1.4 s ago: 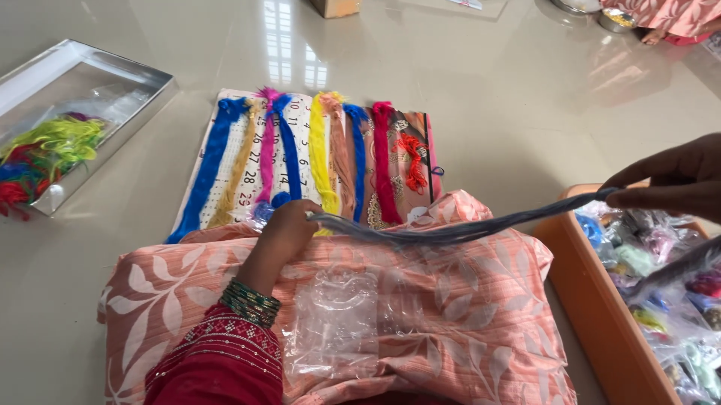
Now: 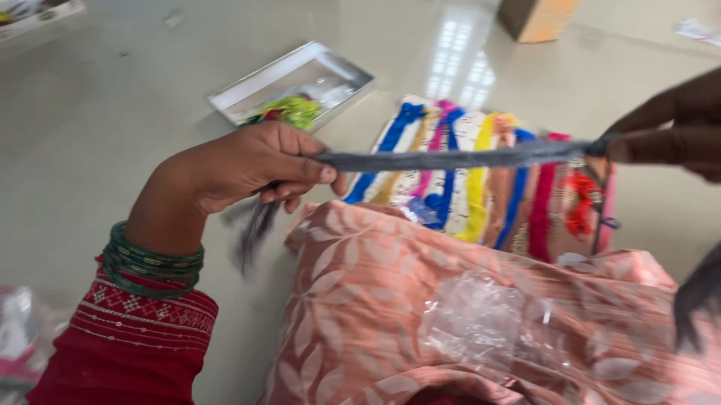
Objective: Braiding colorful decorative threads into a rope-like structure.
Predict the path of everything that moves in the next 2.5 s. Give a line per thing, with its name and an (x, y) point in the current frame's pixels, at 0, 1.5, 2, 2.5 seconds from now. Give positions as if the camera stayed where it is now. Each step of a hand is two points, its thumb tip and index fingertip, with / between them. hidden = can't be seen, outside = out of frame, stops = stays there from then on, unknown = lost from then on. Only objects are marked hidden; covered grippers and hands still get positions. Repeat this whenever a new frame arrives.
grey thread skein: (484, 158) (474, 271) (498, 278) (512, 288)
left hand: (329, 170)/(337, 191) (284, 241)/(292, 237) (235, 215)/(236, 210) (335, 249)/(335, 225)
right hand: (614, 152)/(618, 141) (638, 276)/(628, 270) (657, 280)/(651, 279) (682, 327)/(675, 294)

